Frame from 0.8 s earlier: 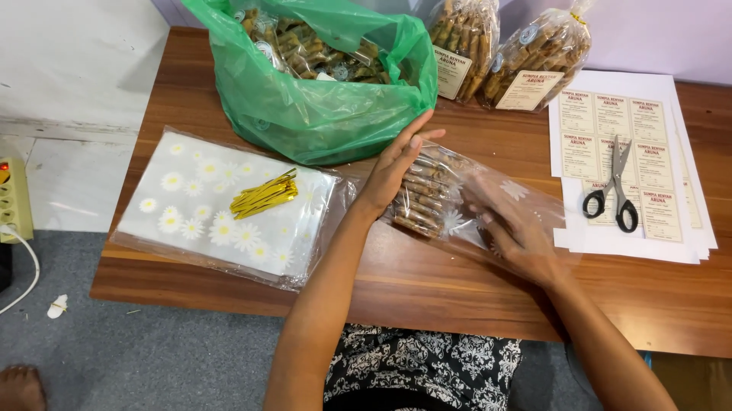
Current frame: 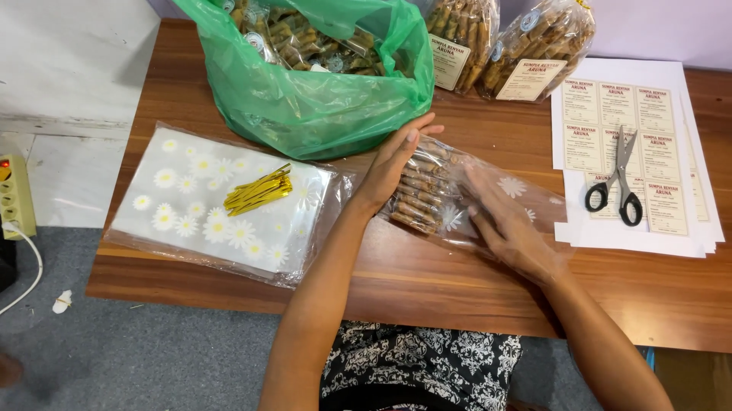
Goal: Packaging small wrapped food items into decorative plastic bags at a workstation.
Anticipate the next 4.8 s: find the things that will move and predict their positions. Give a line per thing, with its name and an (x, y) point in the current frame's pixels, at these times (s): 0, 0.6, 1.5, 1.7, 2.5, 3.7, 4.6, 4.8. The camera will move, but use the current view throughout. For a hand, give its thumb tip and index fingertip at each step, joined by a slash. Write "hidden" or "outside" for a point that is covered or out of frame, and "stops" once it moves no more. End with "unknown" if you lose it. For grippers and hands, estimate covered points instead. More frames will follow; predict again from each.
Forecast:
right hand: (469, 209)/(460, 167) (479, 218)/(456, 192) (482, 221)/(454, 206) (481, 225)/(455, 209) (474, 227)/(445, 206) (468, 231)/(449, 231) (467, 242)/(441, 243) (465, 245)/(441, 250)

